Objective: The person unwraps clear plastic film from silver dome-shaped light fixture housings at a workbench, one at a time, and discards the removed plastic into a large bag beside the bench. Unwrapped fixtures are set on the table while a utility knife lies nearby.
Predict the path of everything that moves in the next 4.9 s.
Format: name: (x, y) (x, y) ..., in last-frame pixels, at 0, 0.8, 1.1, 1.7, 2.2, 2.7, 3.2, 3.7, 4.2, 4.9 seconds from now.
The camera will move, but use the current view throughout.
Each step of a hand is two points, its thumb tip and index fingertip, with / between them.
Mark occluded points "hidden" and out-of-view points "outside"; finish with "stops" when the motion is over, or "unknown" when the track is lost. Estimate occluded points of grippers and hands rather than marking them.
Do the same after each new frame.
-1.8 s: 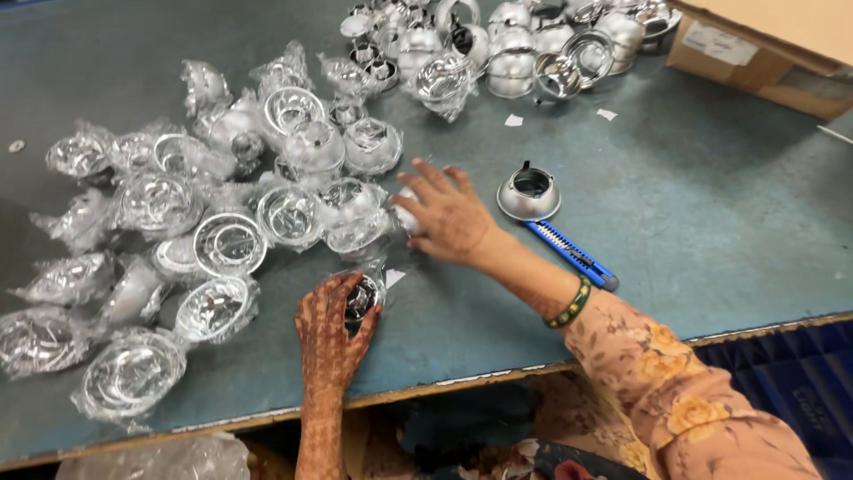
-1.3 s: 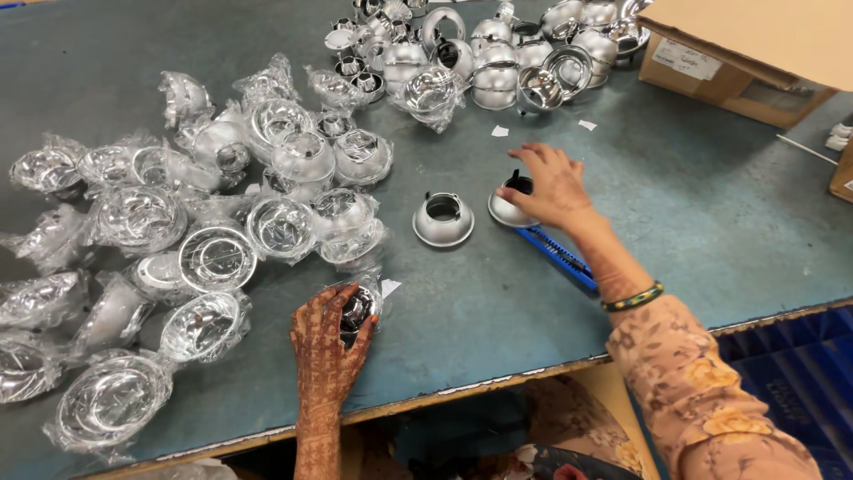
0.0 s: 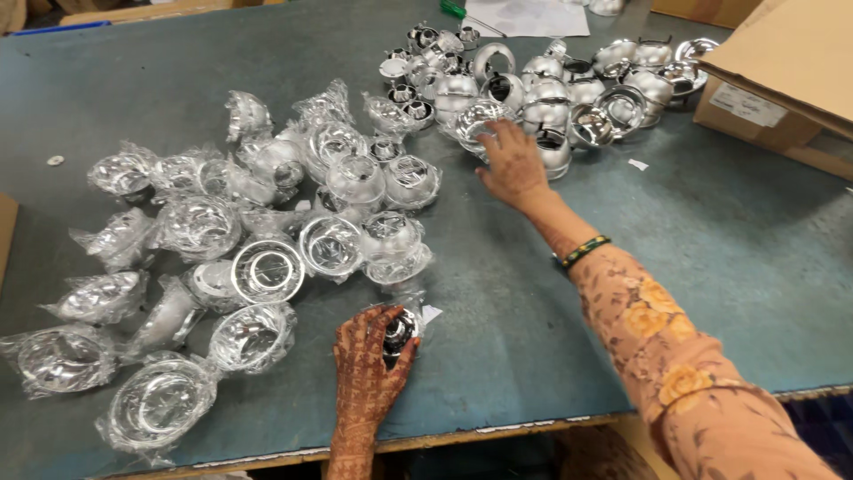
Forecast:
blue utility knife: (612, 295) (612, 295) (612, 295) (612, 295) (612, 295) (603, 286) (502, 304) (488, 290) (503, 293) (495, 279)
silver dome housing: (477, 124) (477, 124) (473, 131) (467, 244) (480, 302) (482, 285) (484, 290) (483, 290) (491, 287) (484, 283)
left hand: (415, 344)/(399, 309) (418, 344)/(400, 308) (419, 346)/(401, 310) (416, 344)/(385, 305) (508, 375)/(455, 291) (506, 327)/(445, 270) (510, 332)/(446, 272) (512, 333)/(452, 272) (512, 329)/(461, 274) (501, 323)/(462, 278)
right hand: (482, 173)/(483, 137) (480, 166)/(484, 114) (470, 161)/(477, 121) (497, 266)/(491, 228) (593, 293)/(606, 261) (616, 292)/(625, 277) (551, 298)/(530, 289) (525, 296)/(513, 288) (530, 291)/(521, 280) (522, 284)/(513, 272)

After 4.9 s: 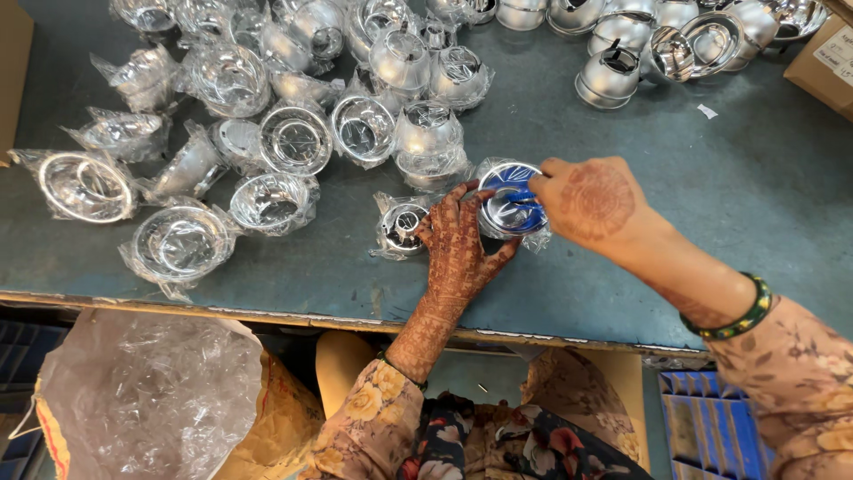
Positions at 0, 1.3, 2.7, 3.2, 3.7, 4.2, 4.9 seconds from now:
blue utility knife: (525, 195) (624, 175) stops
silver dome housing: (510, 200) (492, 195) (459, 189) (451, 228) (482, 247) (490, 221) (482, 196)
silver dome housing: hidden hidden (518, 190) (515, 133) stops
left hand: (517, 244)/(488, 191) (489, 227)/(487, 209) (434, 218)/(437, 204) (407, 227)/(424, 206) (445, 232)/(459, 211) (467, 231)/(452, 220) (498, 288)/(495, 271)
right hand: (550, 207)/(544, 193) (490, 245)/(505, 142) (504, 231)/(530, 142) (512, 219)/(515, 163) (516, 248)/(489, 215) (508, 238)/(498, 203) (512, 199)/(534, 157)

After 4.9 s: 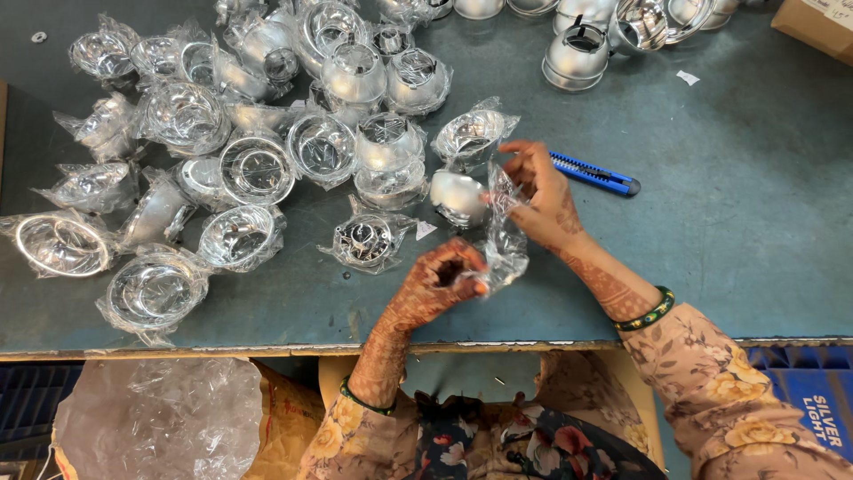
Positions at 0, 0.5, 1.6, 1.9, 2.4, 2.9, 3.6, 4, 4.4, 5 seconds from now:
silver dome housing: (460, 197) (464, 198) (510, 119) (609, 5) (502, 58) stops
silver dome housing: (472, 135) (472, 135) (472, 135) (472, 135) (458, 137) (494, 159) (457, 219) (453, 212) (433, 208) (424, 204)
clear plastic film: (501, 240) (491, 222) (448, 286) stops
left hand: (485, 292)/(480, 273) (429, 234)/(424, 215) (442, 242)/(426, 195) (448, 236)/(469, 203) (454, 239)/(476, 223) (459, 224)/(456, 218) (464, 248)/(453, 223) (460, 236)/(435, 217) (441, 230)/(410, 211) (431, 230)/(399, 204)
right hand: (488, 198)/(506, 151) (527, 164)/(535, 143) (535, 142)/(553, 98) (632, 0)/(646, 4) (471, 163)/(474, 119) (512, 173)/(499, 158) (473, 201)/(473, 191) (474, 194)/(465, 187) (461, 222)/(445, 210) (456, 237)/(429, 217)

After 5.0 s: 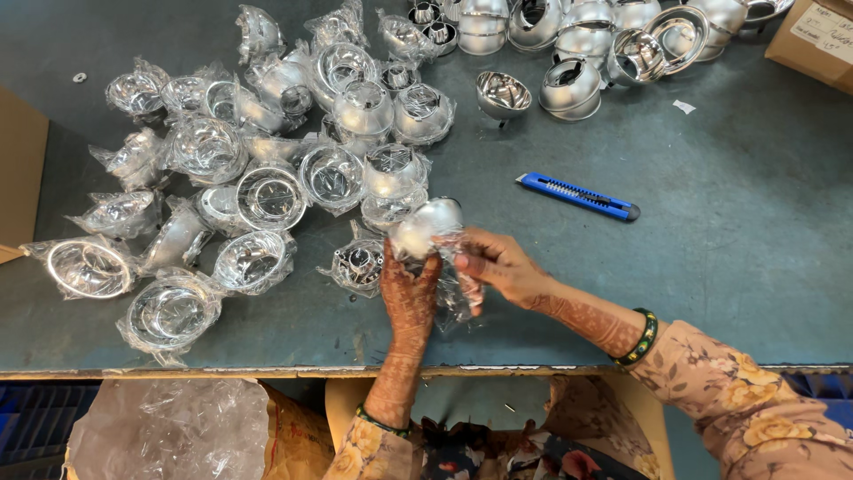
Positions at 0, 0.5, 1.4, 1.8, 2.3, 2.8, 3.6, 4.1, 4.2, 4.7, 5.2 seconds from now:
silver dome housing: (503, 96) (503, 96) (503, 96) (503, 96) (503, 96) (503, 96) (503, 96) (496, 94) (506, 86) (548, 74) (603, 56)
silver dome housing: (428, 229) (438, 232) (455, 230) (464, 242) (492, 191) (574, 82) (591, 72) stops
clear plastic film: (460, 271) (481, 274) (510, 216) (504, 226) (446, 230) (536, 280) stops
left hand: (437, 254)/(406, 229) (445, 253)/(422, 232) (416, 247)/(415, 244) (437, 251)/(427, 248) (406, 250)/(403, 252) (457, 254)/(466, 249) (491, 264)/(472, 258) stops
right hand: (460, 261)/(434, 241) (476, 254)/(467, 230) (486, 221)/(476, 192) (481, 232)/(473, 203) (521, 181)/(514, 161) (594, 62)/(609, 46) (519, 94)/(523, 54) (503, 122)/(487, 80) (510, 111)/(502, 68) (538, 100)/(536, 73) (571, 69)/(617, 35)

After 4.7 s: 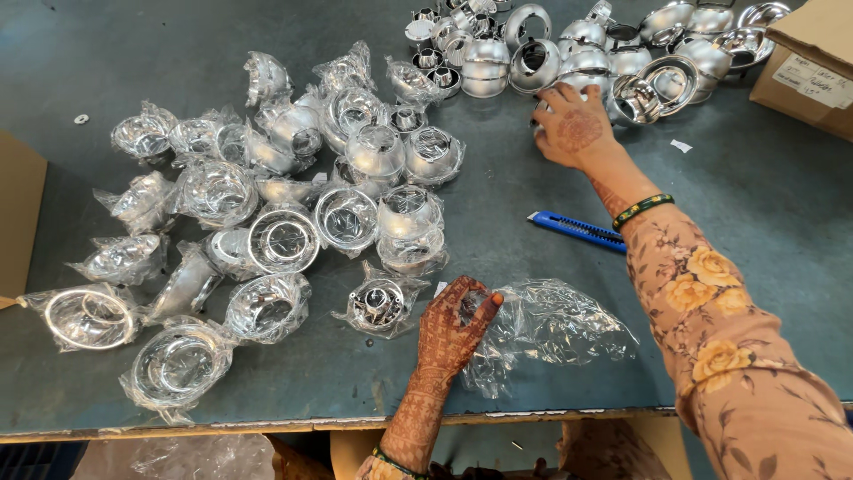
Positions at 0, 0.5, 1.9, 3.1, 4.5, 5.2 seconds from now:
silver dome housing: (553, 117) (604, 100) stops
plastic-wrapped silver dome housing: (433, 155) (433, 155) (461, 149) (520, 208) (510, 316) (480, 279)
silver dome housing: hidden hidden hidden (511, 230) (525, 332) (512, 280)
left hand: (502, 299)/(481, 293) (502, 299)/(484, 296) (506, 294)/(488, 289) (438, 301)/(448, 298) (503, 372)/(494, 295) (501, 325)/(468, 275)
right hand: (538, 139)/(536, 114) (569, 110)/(611, 80) (477, 177)/(472, 139) (560, 191)/(543, 185) (497, 274)/(490, 270) (550, 264)/(482, 235)

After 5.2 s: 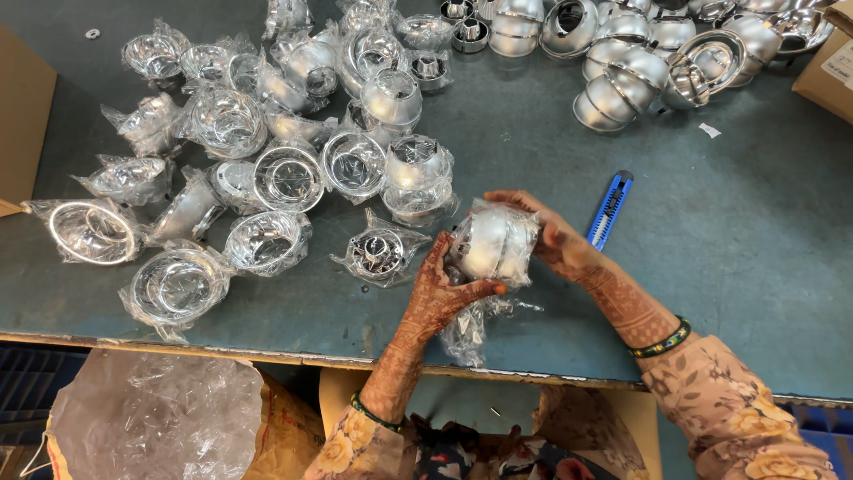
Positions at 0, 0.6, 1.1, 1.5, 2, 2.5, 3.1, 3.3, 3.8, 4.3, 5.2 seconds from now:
plastic-wrapped silver dome housing: (482, 243) (512, 244) (507, 241) (501, 234) (510, 229) (565, 166) (538, 161) (538, 161) (538, 161) (538, 161) (559, 138)
silver dome housing: (514, 248) (486, 244) (480, 241) (477, 231) (471, 231) (484, 240) (523, 275) (517, 269) (486, 238) (542, 114) (554, 77)
clear plastic film: hidden hidden hidden hidden hidden hidden (507, 268) (479, 263) (447, 253) (524, 263) (519, 251)
left hand: (497, 291)/(471, 239) (488, 279)/(469, 252) (485, 268)/(449, 268) (473, 257)/(450, 266) (473, 258)/(444, 268) (483, 264)/(458, 237) (497, 306)/(495, 270) (477, 279)/(476, 256) (429, 252)/(419, 236) (482, 261)/(481, 252) (481, 248)/(484, 256)
right hand: (555, 233)/(490, 199) (504, 287)/(487, 209) (491, 283)/(482, 204) (482, 268)/(494, 190) (495, 268)/(496, 192) (552, 179)/(592, 145) (512, 231)/(486, 237) (516, 230)/(494, 236) (525, 224)/(501, 204) (544, 142)/(560, 94) (540, 153)/(562, 115)

